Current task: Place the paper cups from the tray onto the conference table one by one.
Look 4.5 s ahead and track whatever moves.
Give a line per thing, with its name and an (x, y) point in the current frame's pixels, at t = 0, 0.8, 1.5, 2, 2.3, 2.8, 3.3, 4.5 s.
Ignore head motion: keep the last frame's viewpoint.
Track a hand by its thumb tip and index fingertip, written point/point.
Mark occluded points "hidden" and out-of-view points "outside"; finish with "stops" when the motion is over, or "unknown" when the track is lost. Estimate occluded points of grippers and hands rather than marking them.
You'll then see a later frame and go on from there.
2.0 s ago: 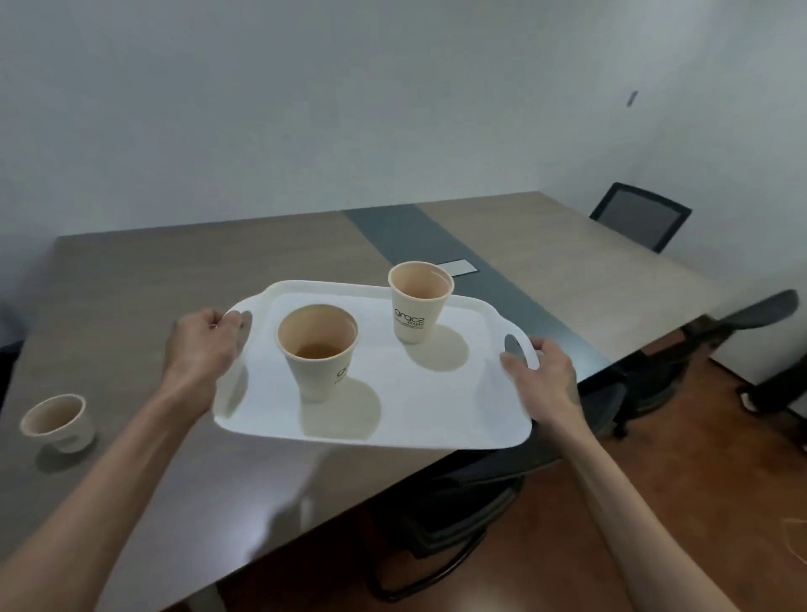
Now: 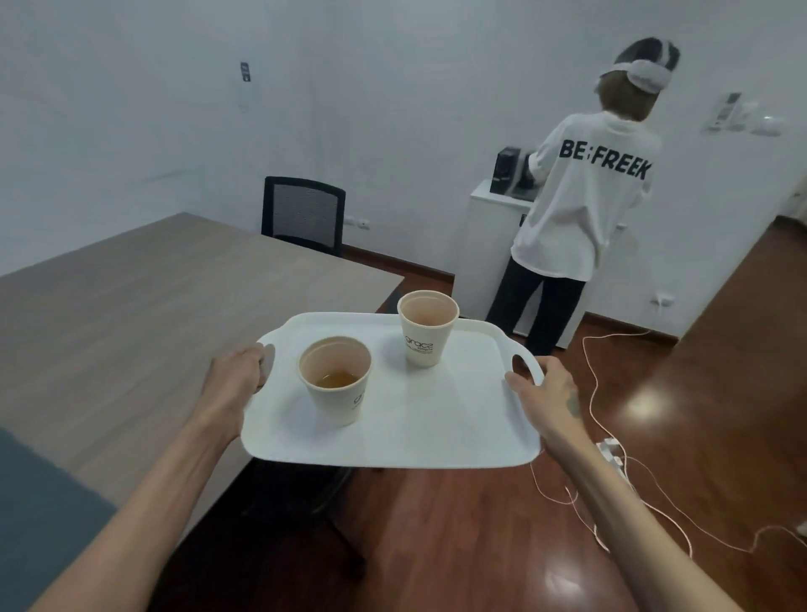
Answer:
white plastic tray: (392, 392) (418, 290) (401, 249) (368, 249) (358, 259) (354, 286) stops
paper cup of tea: (426, 328) (435, 238) (405, 208) (367, 211) (353, 224) (345, 254) stops
paper cup of tea: (335, 379) (392, 267) (390, 233) (359, 238) (351, 252) (350, 286) (354, 291) (353, 284)
left hand: (265, 361)/(253, 366) (339, 262)/(341, 264) (347, 247)/(351, 246) (315, 251)/(322, 253) (307, 265)/(320, 271) (312, 299)/(319, 311) (317, 304)/(327, 311) (315, 307)/(321, 318)
right hand: (513, 372)/(526, 362) (486, 262)/(489, 263) (438, 219)/(441, 220) (397, 220)/(400, 222) (380, 231)/(386, 233) (370, 258)/(376, 257) (369, 262)/(376, 262) (361, 261)/(345, 246)

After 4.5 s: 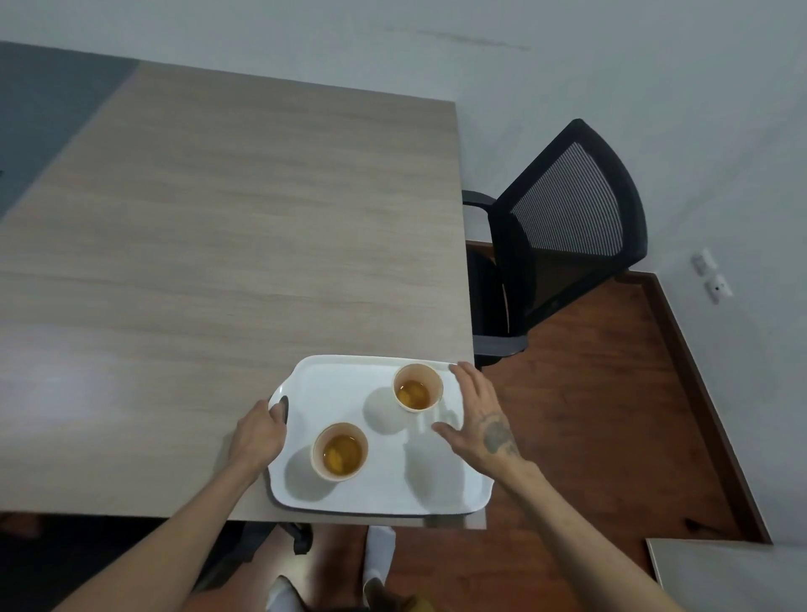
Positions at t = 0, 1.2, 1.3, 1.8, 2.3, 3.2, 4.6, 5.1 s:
paper cup of tea: (417, 389) (449, 308) (448, 303) (438, 303) stops
paper cup of tea: (339, 452) (339, 452) (339, 452) (339, 452) (339, 452) (339, 452) (270, 274) (271, 281)
left hand: (276, 401)/(272, 422) (280, 395)/(278, 411) (280, 395)/(279, 410) (280, 397)/(278, 416) (279, 395)/(276, 413) (310, 399)/(303, 387) (286, 287)/(258, 250) (284, 295)/(259, 259)
right hand: (435, 424)/(453, 367) (439, 327)/(455, 277) (440, 322)/(454, 272) (430, 317)/(445, 271) (423, 318)/(444, 269) (478, 417)/(480, 389) (477, 424)/(475, 396) (476, 421)/(472, 395)

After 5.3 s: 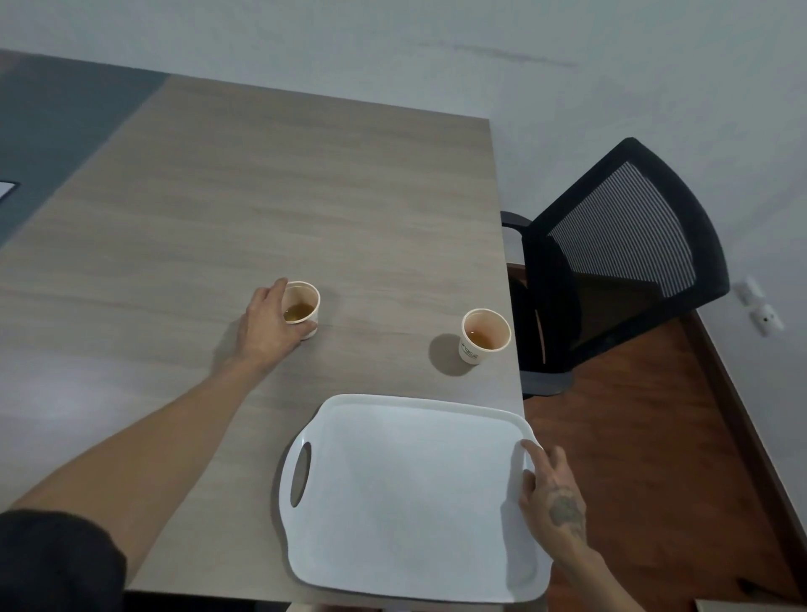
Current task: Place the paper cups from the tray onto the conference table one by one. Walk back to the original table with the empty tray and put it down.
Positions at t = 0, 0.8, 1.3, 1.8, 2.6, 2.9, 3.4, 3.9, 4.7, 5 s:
white plastic tray: (415, 493) (415, 493) (420, 493) (427, 485) (386, 406) (237, 399) outside hidden hidden hidden
left hand: (313, 325)/(286, 284) (292, 423)/(275, 421) (305, 449)/(295, 487) (280, 451)/(282, 476) (138, 385)/(135, 437) outside unknown
right hand: (531, 479)/(525, 446) (539, 492)/(554, 455) (553, 500)/(559, 480) (572, 500)/(582, 467) (588, 353)/(579, 334) (444, 279)/(445, 269) outside outside unknown

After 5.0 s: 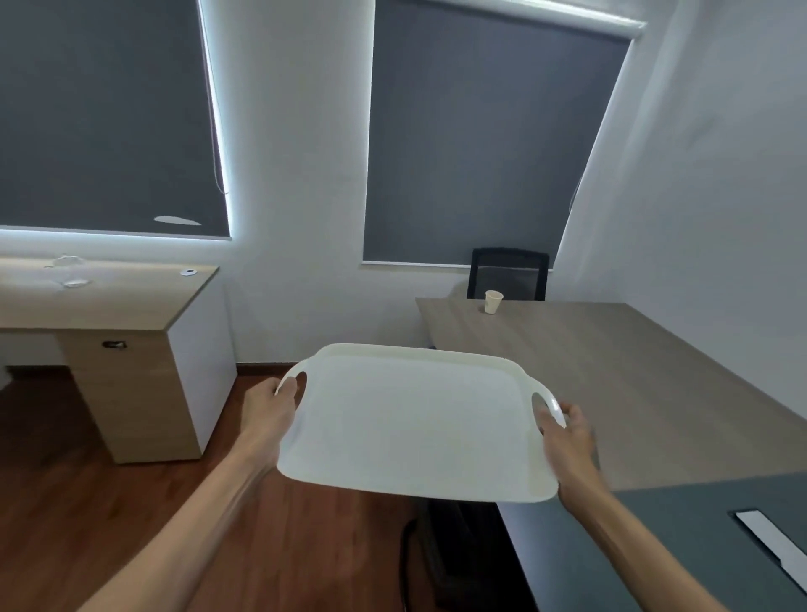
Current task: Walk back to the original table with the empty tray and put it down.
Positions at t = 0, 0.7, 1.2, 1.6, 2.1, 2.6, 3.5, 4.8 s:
white plastic tray: (417, 421) (318, 304) (281, 270) (246, 263) (179, 250) (141, 244) (137, 262) (150, 287)
left hand: (290, 385)/(294, 405) (230, 287)/(235, 295) (200, 261)/(208, 271) (167, 260)/(176, 268) (98, 242)/(107, 251) (66, 232)/(70, 244) (81, 251)/(82, 258) (104, 280)/(104, 287)
right hand: (541, 396)/(544, 402) (396, 286)/(403, 290) (340, 253)/(344, 255) (301, 243)/(305, 245) (237, 237)/(242, 238) (196, 237)/(199, 238) (189, 262)/(191, 264) (194, 290)/(200, 289)

